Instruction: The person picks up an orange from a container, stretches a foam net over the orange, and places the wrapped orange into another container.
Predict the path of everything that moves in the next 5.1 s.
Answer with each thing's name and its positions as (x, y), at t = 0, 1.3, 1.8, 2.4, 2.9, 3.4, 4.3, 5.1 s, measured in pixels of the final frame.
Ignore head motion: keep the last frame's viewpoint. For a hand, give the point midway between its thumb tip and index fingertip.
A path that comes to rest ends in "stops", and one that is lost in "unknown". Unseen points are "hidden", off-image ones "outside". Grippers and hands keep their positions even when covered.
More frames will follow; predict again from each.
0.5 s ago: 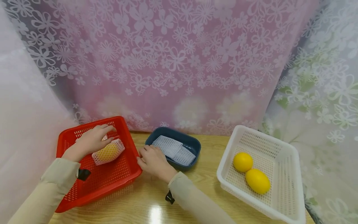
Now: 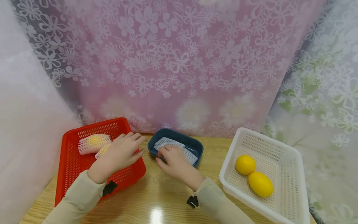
oval yellow orange: (261, 185) (258, 181) (258, 181) (255, 184) (257, 188) (260, 184) (237, 176) (202, 182)
left hand: (150, 147) (225, 171) (225, 171) (224, 172) (224, 172) (229, 171) (234, 176) (206, 188)
right hand: (162, 158) (252, 174) (255, 175) (254, 182) (256, 184) (258, 179) (234, 171) (200, 178)

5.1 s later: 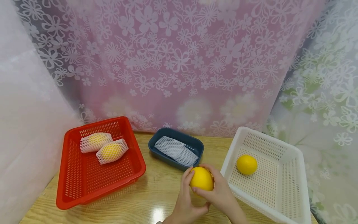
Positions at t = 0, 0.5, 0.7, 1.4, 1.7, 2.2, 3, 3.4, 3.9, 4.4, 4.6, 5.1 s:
oval yellow orange: (201, 180) (188, 188) (186, 190) (181, 192) (180, 193) (176, 191) (179, 192) stops
left hand: (205, 187) (195, 187) (194, 188) (190, 188) (189, 187) (181, 181) (180, 180) (182, 182) (186, 185) (187, 187) stops
right hand: (199, 177) (188, 180) (186, 181) (185, 183) (185, 183) (184, 187) (182, 191) (182, 191) (183, 191) (191, 184) (194, 180) (195, 170)

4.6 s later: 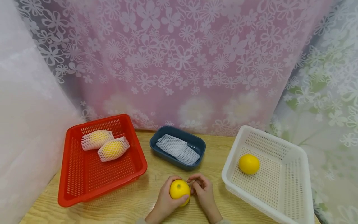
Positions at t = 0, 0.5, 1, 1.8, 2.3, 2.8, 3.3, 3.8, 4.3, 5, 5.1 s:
oval yellow orange: (180, 192) (180, 193) (180, 192) (179, 193) (177, 196) (177, 199) stops
white foam net sleeve: (172, 144) (172, 144) (172, 144) (172, 144) (172, 144) (170, 145) (171, 144) (171, 140) (171, 140) (176, 139) (176, 139)
left hand: (189, 186) (189, 187) (190, 187) (189, 188) (187, 191) stops
right hand: (195, 180) (197, 169) (198, 162) (192, 150) (185, 148) (177, 149) (180, 151) (183, 145) (184, 141) (193, 142) (195, 143)

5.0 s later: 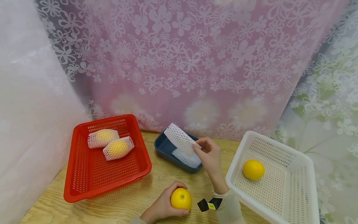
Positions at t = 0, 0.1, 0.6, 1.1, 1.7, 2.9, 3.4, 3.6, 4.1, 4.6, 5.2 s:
white foam net sleeve: (181, 140) (182, 139) (183, 149) (182, 154) (182, 155) (178, 164) (175, 181) (178, 185) (184, 182) (189, 184) (193, 182)
left hand: (191, 196) (191, 196) (191, 196) (191, 197) (193, 199) (182, 175) unknown
right hand: (198, 144) (200, 145) (203, 152) (203, 154) (204, 154) (199, 158) (193, 163) (190, 163) (187, 164) (186, 167) (188, 167)

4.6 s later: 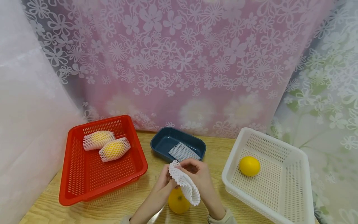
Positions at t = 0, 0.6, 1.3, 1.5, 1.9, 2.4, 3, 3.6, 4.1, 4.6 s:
white foam net sleeve: (184, 183) (188, 181) (187, 186) (184, 188) (178, 190) (175, 194) (180, 195) (180, 193) (180, 198) (180, 201)
left hand: (183, 172) (182, 172) (178, 179) (177, 181) (172, 181) (163, 175) (176, 181) (173, 178) (171, 181) (173, 187)
right hand: (182, 166) (183, 166) (186, 167) (185, 166) (184, 170) (184, 181) (191, 170) (190, 177) (189, 181) (188, 183)

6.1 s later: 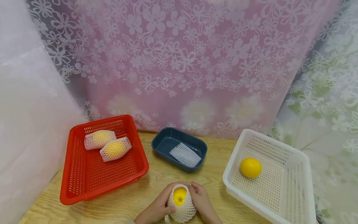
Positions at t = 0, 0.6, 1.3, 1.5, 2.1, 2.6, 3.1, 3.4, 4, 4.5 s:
oval yellow orange: (181, 200) (181, 200) (175, 196) (175, 196) (175, 197) (175, 196) (172, 191) (173, 193) (172, 192) (172, 190)
white foam net sleeve: (182, 204) (182, 203) (178, 198) (178, 198) (178, 199) (178, 197) (175, 194) stops
left hand: (185, 192) (187, 199) (183, 193) (183, 193) (183, 194) (183, 194) (180, 192) (180, 192) (179, 188) (178, 185)

